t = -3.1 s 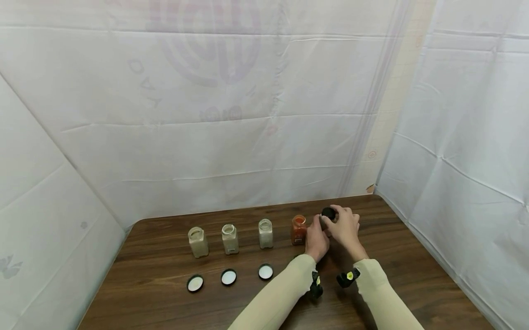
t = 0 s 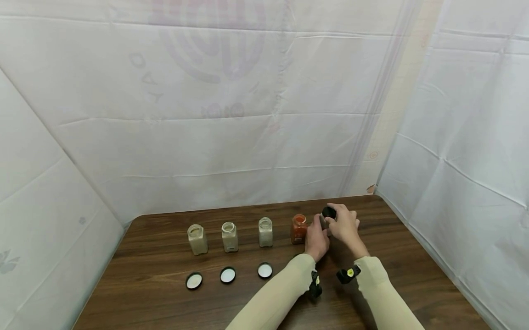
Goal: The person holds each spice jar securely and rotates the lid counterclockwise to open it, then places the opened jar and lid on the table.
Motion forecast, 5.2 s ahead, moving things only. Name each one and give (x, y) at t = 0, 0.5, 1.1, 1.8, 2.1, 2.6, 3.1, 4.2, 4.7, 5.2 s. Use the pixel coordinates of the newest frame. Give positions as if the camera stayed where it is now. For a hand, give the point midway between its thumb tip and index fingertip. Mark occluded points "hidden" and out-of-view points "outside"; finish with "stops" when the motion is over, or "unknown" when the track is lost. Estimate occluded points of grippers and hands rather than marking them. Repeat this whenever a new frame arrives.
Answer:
black jar lid with white lining: (329, 212) (329, 212) (329, 212) (332, 209) (337, 211) (343, 217) (346, 224) (343, 244) (337, 249) (334, 250)
right hand: (322, 211) (321, 211) (321, 210) (324, 209) (329, 210) (337, 217) (339, 223) (337, 246) (331, 250) (328, 251)

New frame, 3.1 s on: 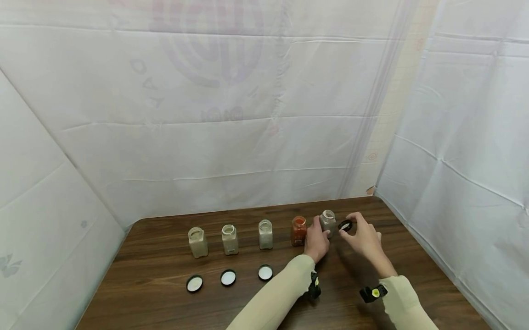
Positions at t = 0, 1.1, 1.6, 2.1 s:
black jar lid with white lining: (345, 225) (343, 246) (337, 250) (334, 252)
right hand: (339, 225) (337, 247) (331, 252) (328, 253)

